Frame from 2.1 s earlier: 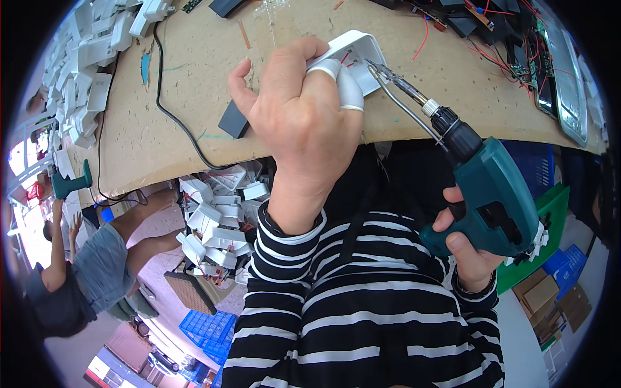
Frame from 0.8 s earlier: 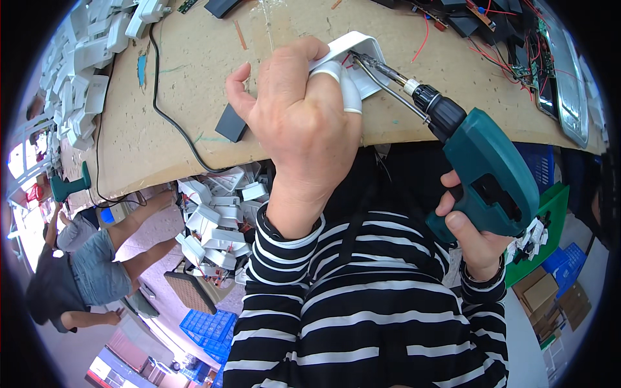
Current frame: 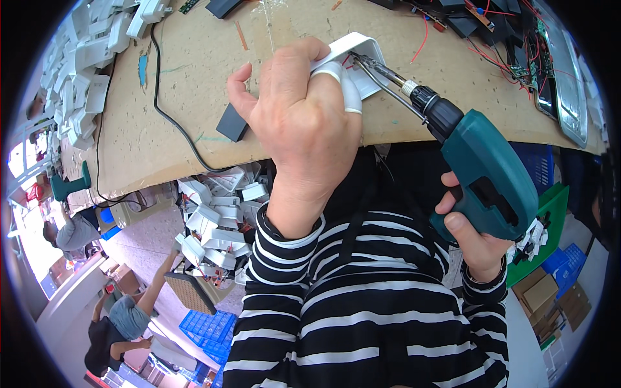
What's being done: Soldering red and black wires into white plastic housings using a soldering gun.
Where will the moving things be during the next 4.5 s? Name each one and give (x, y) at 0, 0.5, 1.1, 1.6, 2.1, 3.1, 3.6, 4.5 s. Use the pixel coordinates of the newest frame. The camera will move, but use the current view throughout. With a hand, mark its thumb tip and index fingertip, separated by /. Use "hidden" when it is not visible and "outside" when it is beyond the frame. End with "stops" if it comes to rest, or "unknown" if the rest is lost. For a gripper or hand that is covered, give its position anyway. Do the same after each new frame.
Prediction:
teal soldering gun: (477, 157) (481, 162) (481, 160) (487, 167) (503, 171) (534, 178) (532, 176) (537, 168)
white plastic housing: (353, 62) (352, 62) (353, 61) (353, 61) (242, 73) (75, 159) (124, 117) (122, 114)
black module with wired circuit board: (233, 122) (231, 122) (233, 122) (233, 121) (213, 133) (177, 158) (119, 163) (119, 163)
white plastic housing: (154, 10) (154, 10) (154, 10) (154, 10) (154, 10) (154, 10) (154, 10) (244, 65)
right hand: (447, 218)/(465, 163) (447, 227)/(470, 160) (447, 224)/(469, 159) (453, 228)/(479, 161) unknown

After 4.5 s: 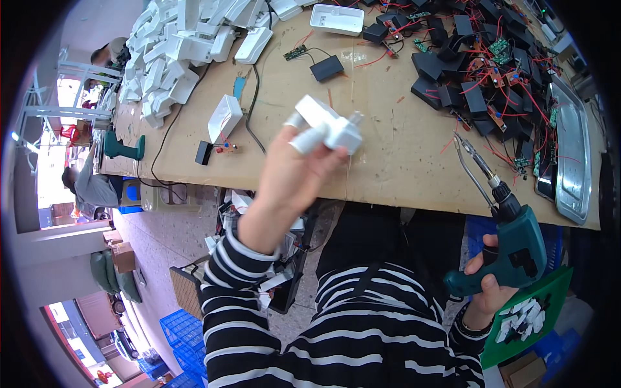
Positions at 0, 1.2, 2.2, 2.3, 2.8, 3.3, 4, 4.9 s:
teal soldering gun: (517, 236) (535, 219) (445, 121) (444, 125) (444, 130) (460, 155) (446, 151) (443, 142)
white plastic housing: (328, 124) (355, 103) (377, 132) (378, 133) (379, 131) (363, 113) stops
black module with wired circuit board: (327, 68) (318, 76) (305, 100) (274, 135) (289, 164) stops
left hand: (321, 127)/(322, 108) (299, 42)/(290, 42) (237, 81)/(233, 69) (233, 98)/(225, 79) (375, 170)/(378, 161) (377, 177)/(375, 167) (374, 183)/(373, 173) (375, 175)/(375, 164)
right hand: (488, 275)/(507, 230) (504, 277)/(513, 221) (442, 148)/(427, 115) (444, 153)/(429, 119) (448, 158)/(431, 126) (434, 188)/(445, 141) (401, 180)/(415, 150) (401, 175)/(418, 136)

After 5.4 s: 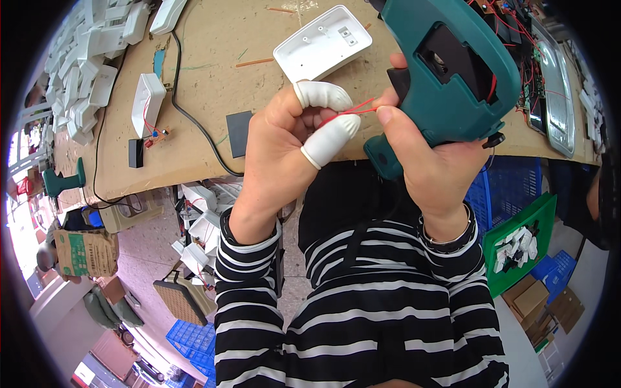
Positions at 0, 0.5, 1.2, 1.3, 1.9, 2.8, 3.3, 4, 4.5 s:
teal soldering gun: (446, 68) (448, 66) (469, 46) (434, 32) (440, 70) (534, 162) (489, 184) (475, 170) (466, 161)
white plastic housing: (322, 45) (322, 45) (322, 45) (319, 46) (347, 71) (346, 71) (349, 68) stops
black module with wired circuit board: (239, 134) (235, 137) (210, 138) (204, 142) (234, 136) (257, 136) stops
left hand: (351, 124)/(346, 103) (345, 121)/(340, 107) (308, 104)/(299, 91) (300, 95)/(292, 80) (358, 128)/(358, 115) (354, 96)/(348, 81) (348, 85)/(347, 70) (348, 86)/(344, 77) (352, 82)/(345, 78)
right hand: (387, 116)/(407, 64) (389, 110)/(412, 62) (425, 78)/(430, 22) (419, 54)/(403, 4) (432, 108)/(420, 55) (497, 214)/(510, 149) (459, 231)/(477, 178) (447, 223)/(463, 169) (438, 214)/(453, 166)

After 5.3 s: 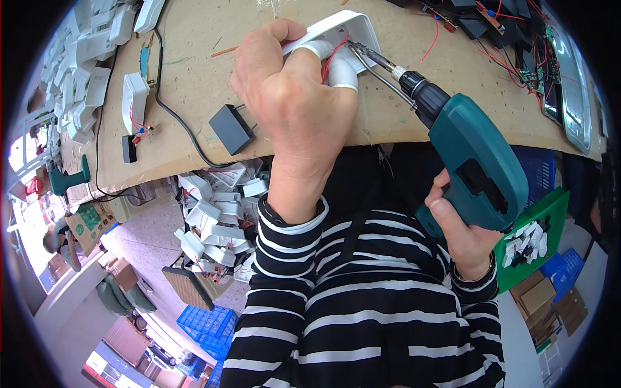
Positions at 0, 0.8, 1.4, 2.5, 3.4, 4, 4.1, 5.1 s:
teal soldering gun: (468, 144) (472, 144) (473, 145) (489, 163) (506, 168) (500, 165) (497, 163) (484, 145)
right hand: (433, 206)/(445, 171) (438, 207)/(450, 165) (438, 209)/(457, 159) (450, 223)/(482, 159) (467, 221)/(498, 162) (462, 221)/(493, 160) (460, 220)/(491, 159) (449, 204)/(476, 143)

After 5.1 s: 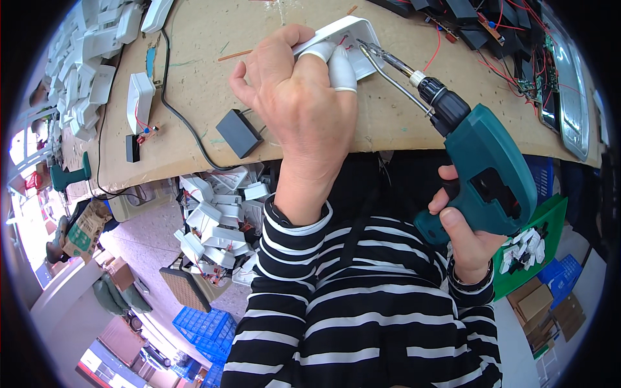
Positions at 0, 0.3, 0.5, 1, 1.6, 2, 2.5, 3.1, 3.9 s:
teal soldering gun: (481, 153) (480, 151) (480, 150) (478, 146) (477, 142) (474, 138) stops

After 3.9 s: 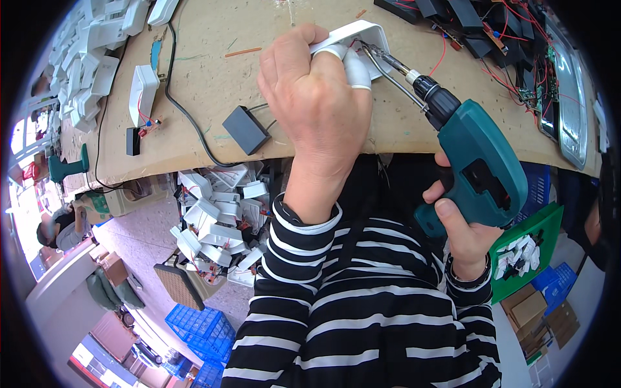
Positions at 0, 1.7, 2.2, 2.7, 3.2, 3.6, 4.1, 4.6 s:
teal soldering gun: (473, 146) (507, 177) (515, 168) (516, 176) (495, 163) (486, 153) (475, 146) (471, 147)
right hand: (442, 200)/(467, 143) (468, 220)/(496, 166) (492, 217)/(502, 167) (494, 224)/(502, 172) (463, 219)/(486, 157) (455, 207)/(480, 146) (442, 202)/(468, 141) (439, 203)/(456, 158)

